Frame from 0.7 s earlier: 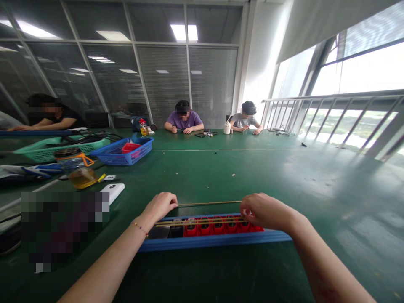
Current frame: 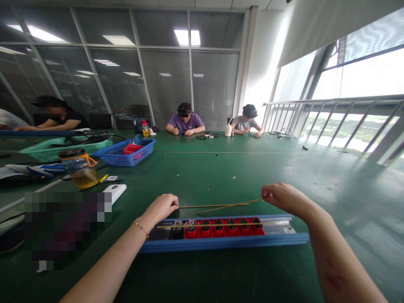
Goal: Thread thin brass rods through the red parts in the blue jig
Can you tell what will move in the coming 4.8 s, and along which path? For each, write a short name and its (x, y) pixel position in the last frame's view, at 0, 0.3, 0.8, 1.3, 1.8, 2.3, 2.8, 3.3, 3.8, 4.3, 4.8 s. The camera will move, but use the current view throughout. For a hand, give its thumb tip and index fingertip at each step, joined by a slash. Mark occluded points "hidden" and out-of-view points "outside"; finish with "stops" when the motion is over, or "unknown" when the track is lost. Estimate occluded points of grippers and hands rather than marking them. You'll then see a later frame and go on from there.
thin brass rod: (210, 205) (211, 205) (209, 206) (212, 205) (212, 205) (212, 205) (212, 205) (212, 206) (212, 201) (214, 207) (214, 216)
thin brass rod: (232, 206) (214, 205) (210, 207) (213, 207) (213, 207) (213, 207) (213, 207) (212, 207) (212, 202) (214, 208) (215, 218)
thin brass rod: (210, 225) (210, 225) (210, 225) (210, 225) (215, 217) (238, 210) (215, 205) (212, 207) (212, 202) (214, 210) (215, 219)
left hand: (178, 207)/(177, 210) (183, 206)/(178, 210) (181, 209)/(178, 210) (181, 207)/(179, 210) (181, 208)/(179, 210) (181, 208)/(179, 210) (185, 211)/(179, 210) (179, 208)/(182, 209) (178, 202)/(180, 205) (180, 204)/(180, 208) (181, 215)/(180, 216)
right hand: (267, 197)/(265, 200) (249, 201)/(245, 203) (240, 204)/(234, 206) (269, 222)/(262, 215) (271, 209)/(262, 212) (276, 202)/(269, 205) (251, 204)/(248, 206) (247, 203)/(241, 203) (252, 204)/(246, 203) (251, 211)/(246, 209) (250, 214)/(252, 218)

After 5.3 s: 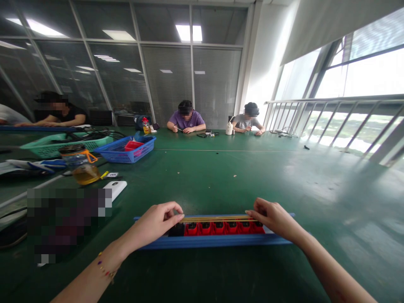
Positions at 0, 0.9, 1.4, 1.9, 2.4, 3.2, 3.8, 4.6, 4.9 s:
thin brass rod: (215, 215) (214, 216) (214, 217) (210, 217) (210, 187) (210, 199) (209, 202) stops
thin brass rod: (215, 218) (214, 218) (214, 219) (212, 220) (209, 220) (207, 219) (238, 192) (212, 203) (212, 204)
left hand: (183, 215)/(182, 217) (183, 215)/(182, 219) (182, 217)/(181, 219) (174, 215)/(173, 219) (170, 185)/(171, 182) (180, 201)/(180, 203) (177, 204)/(179, 206) stops
right hand: (250, 212)/(258, 216) (252, 214)/(255, 216) (251, 214)/(251, 216) (254, 215)/(250, 215) (263, 195)/(262, 197) (256, 215)/(253, 221) (280, 197)/(279, 200) (246, 202)/(240, 206) (244, 201)/(237, 204)

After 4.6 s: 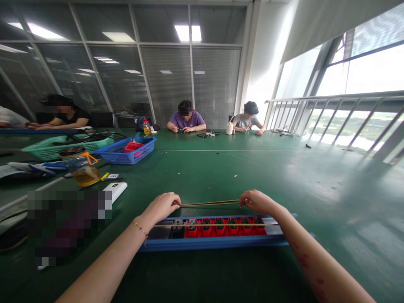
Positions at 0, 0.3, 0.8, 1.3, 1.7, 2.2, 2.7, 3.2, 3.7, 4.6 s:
thin brass rod: (210, 202) (209, 202) (210, 202) (210, 201) (210, 201) (210, 201) (211, 202) (211, 206) (213, 196) (215, 217)
thin brass rod: (213, 204) (212, 205) (215, 204) (214, 205) (212, 204) (212, 204) (212, 204) (211, 207) (213, 196) (215, 219)
thin brass rod: (209, 225) (209, 225) (209, 225) (225, 207) (224, 205) (222, 206) (213, 206) (211, 208) (213, 197) (215, 221)
left hand: (180, 205)/(180, 207) (178, 204)/(180, 206) (177, 204)/(180, 206) (177, 203)/(180, 206) (178, 203)/(179, 207) (179, 202)/(179, 207) (181, 207)/(181, 207) (175, 208)/(179, 209) (181, 201)/(182, 202) (179, 220)/(176, 223)
right hand: (248, 202)/(241, 207) (246, 202)/(239, 204) (273, 231)/(263, 222) (280, 203)/(274, 205) (271, 205)/(265, 207) (268, 205)/(264, 207) (247, 204)/(239, 198) (250, 206)/(243, 206) (248, 196)/(244, 195) (261, 222)/(262, 220)

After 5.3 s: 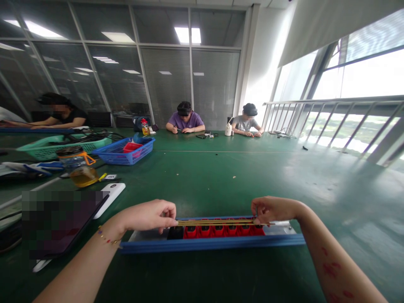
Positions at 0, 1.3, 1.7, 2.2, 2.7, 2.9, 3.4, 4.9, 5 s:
thin brass rod: (213, 220) (198, 194) (207, 201) (209, 204) stops
thin brass rod: (213, 222) (209, 221) (209, 221) (217, 212) (225, 204) (215, 205) stops
thin brass rod: (213, 225) (208, 224) (208, 224) (208, 224) (208, 224) (208, 224) (208, 224) (234, 201) (233, 204)
left hand: (177, 222)/(172, 225) (163, 191)/(162, 192) (177, 203)/(177, 205) (179, 208)/(179, 209) (182, 206)/(179, 209) (182, 210)/(179, 210) (179, 209)/(178, 210) (177, 205)/(179, 207) (177, 205)/(179, 207)
right hand: (258, 224)/(256, 218) (272, 216)/(265, 213) (269, 220)/(261, 219) (271, 206)/(261, 207) (272, 203)/(263, 205) (255, 201)/(251, 204) (249, 199)/(245, 200) (287, 203)/(283, 205) (286, 204)/(283, 205)

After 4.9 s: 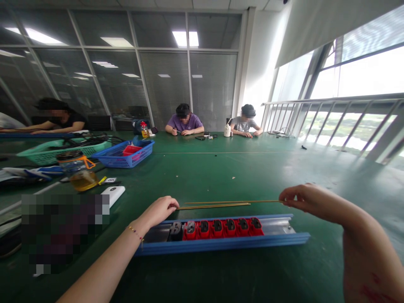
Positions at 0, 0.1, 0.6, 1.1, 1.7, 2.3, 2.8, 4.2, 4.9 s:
thin brass rod: (210, 205) (211, 205) (211, 206) (211, 206) (210, 210) (212, 197) (212, 220) (209, 217) (195, 199)
thin brass rod: (213, 206) (212, 207) (212, 206) (211, 207) (211, 211) (212, 197) (213, 222) (206, 225) (206, 225)
thin brass rod: (232, 202) (232, 205) (214, 207) (211, 209) (211, 211) (212, 198) (213, 224) (207, 227) (207, 227)
left hand: (177, 207)/(179, 209) (177, 207)/(179, 209) (180, 209)/(179, 210) (177, 210)/(179, 211) (172, 212)/(176, 213) (182, 203)/(183, 202) (174, 222)/(171, 228) (172, 214)/(170, 218) (162, 195)/(163, 197)
right hand: (284, 203)/(281, 204) (284, 204)/(281, 205) (257, 204)/(256, 206) (248, 205)/(245, 206) (249, 209)/(243, 208) (251, 200)/(249, 198) (258, 220)/(259, 218) (256, 225)/(257, 220) (259, 224)/(265, 229)

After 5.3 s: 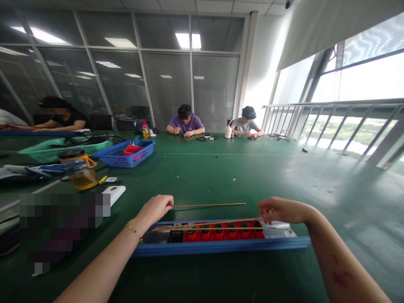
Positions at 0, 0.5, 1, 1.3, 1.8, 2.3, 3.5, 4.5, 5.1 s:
thin brass rod: (206, 205) (205, 206) (206, 206) (206, 206) (207, 207) (208, 207) (208, 208) (208, 209) (213, 200)
thin brass rod: (211, 222) (230, 202) (220, 204) (210, 205) (208, 205) (208, 205) (208, 206) (208, 210) (213, 201)
thin brass rod: (208, 229) (208, 229) (208, 229) (208, 229) (208, 229) (208, 229) (211, 205) (208, 211) (213, 202)
left hand: (171, 207)/(171, 209) (170, 208)/(171, 210) (174, 207)/(171, 210) (175, 209)/(171, 210) (173, 209)/(171, 210) (173, 209)/(171, 210) (176, 211)/(171, 211) (167, 211)/(172, 212) (181, 202)/(180, 205)
right hand: (261, 220)/(267, 223) (277, 189)/(282, 199) (259, 201)/(262, 204) (249, 207)/(247, 207) (248, 206)/(246, 206) (261, 232)/(261, 227) (245, 209)/(247, 209) (247, 211)/(241, 210) (248, 204)/(246, 202)

